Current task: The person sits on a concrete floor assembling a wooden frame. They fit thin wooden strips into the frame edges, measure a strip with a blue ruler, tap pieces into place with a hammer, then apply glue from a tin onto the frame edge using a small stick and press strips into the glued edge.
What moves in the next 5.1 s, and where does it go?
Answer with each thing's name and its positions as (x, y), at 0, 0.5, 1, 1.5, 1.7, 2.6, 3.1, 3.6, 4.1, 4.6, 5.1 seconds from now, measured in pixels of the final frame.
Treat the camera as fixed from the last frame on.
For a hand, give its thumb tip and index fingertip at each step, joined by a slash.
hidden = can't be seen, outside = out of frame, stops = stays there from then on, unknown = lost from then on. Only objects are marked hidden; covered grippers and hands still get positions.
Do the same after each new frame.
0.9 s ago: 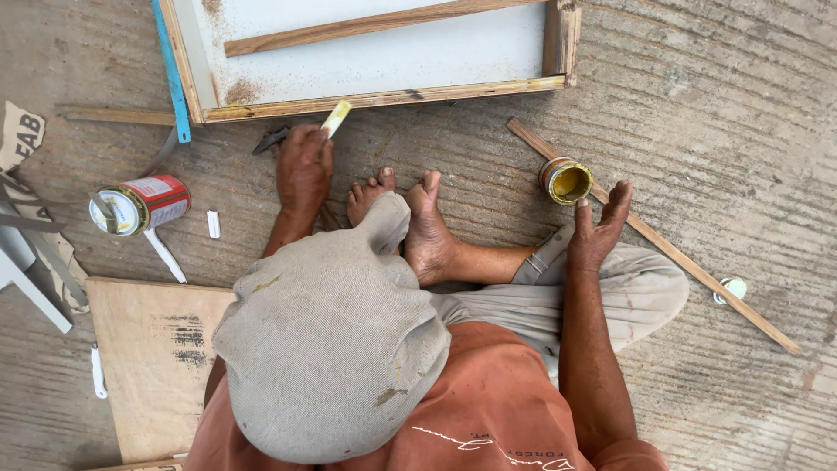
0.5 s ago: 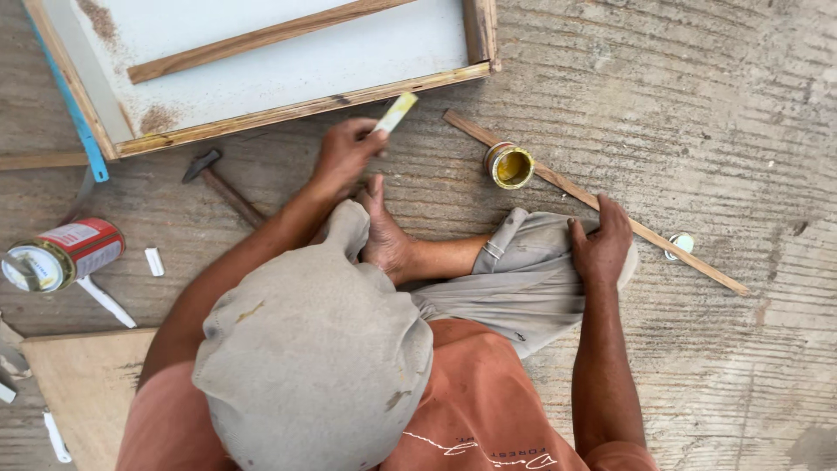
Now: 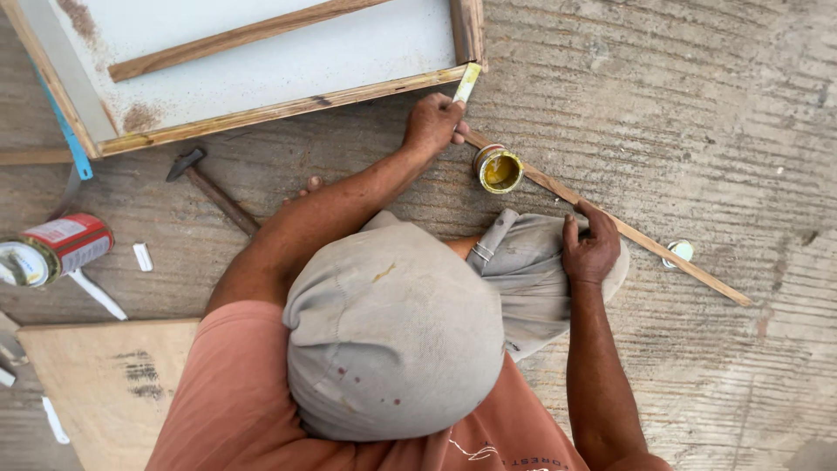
small white glue spreader stick: (464, 88) (428, 91) (341, 110) (470, 88) (448, 86) (263, 127) (177, 147) (121, 152) (136, 170) (152, 156) (265, 125)
left hand: (461, 105)/(460, 111) (420, 107)/(421, 112) (348, 123)/(354, 128) (468, 93)/(474, 103) (446, 96)/(452, 104) (273, 133)/(283, 138) (189, 148)/(201, 151) (138, 156)/(152, 160) (149, 175)/(157, 177) (172, 173)/(179, 173) (269, 144)/(280, 138)
right hand: (572, 217)/(580, 204) (573, 215)/(578, 205) (572, 208)/(576, 197) (578, 210)/(582, 199) (578, 210)/(583, 200) (580, 205)/(586, 194) (582, 200)/(589, 191) (582, 201)/(589, 191) (582, 202)/(588, 192) (580, 209)/(591, 196) (574, 211)/(584, 197)

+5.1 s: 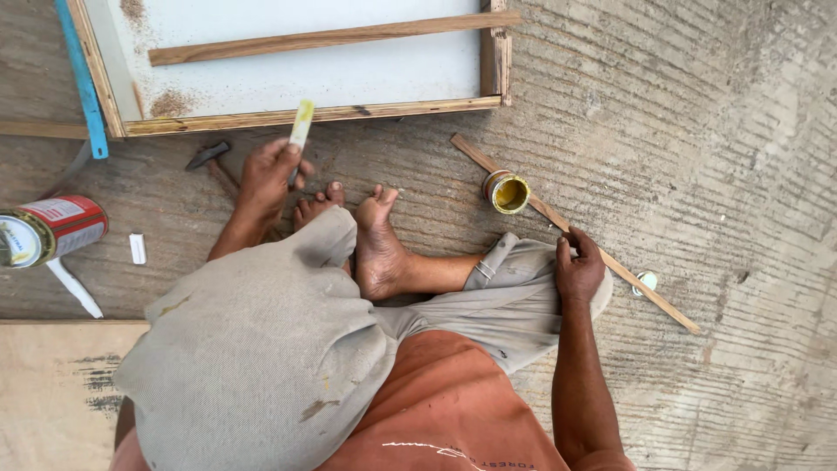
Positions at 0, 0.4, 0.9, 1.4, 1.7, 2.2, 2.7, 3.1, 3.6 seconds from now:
small white glue spreader stick: (299, 130) (344, 61) (235, 183) (112, 240) (27, 232) (31, 233) stops
small open tin of yellow glue: (506, 192) (506, 192) (506, 192) (506, 192) (506, 192) (504, 189) (343, 166) (229, 206) hidden
left hand: (295, 148)/(303, 145) (332, 85)/(333, 72) (235, 197)/(236, 187) (113, 253)/(106, 249) (43, 257)/(32, 258) (197, 269)/(195, 257) (334, 179)/(314, 128) (260, 209)/(220, 186) (172, 259)/(130, 226)
right hand: (563, 240)/(572, 228) (566, 239)/(575, 229) (569, 221)/(570, 211) (567, 216)/(557, 207) (554, 203)/(559, 190) (490, 196)/(528, 145) (354, 178)/(375, 97) (276, 200)/(252, 138) (502, 119)/(532, 87)

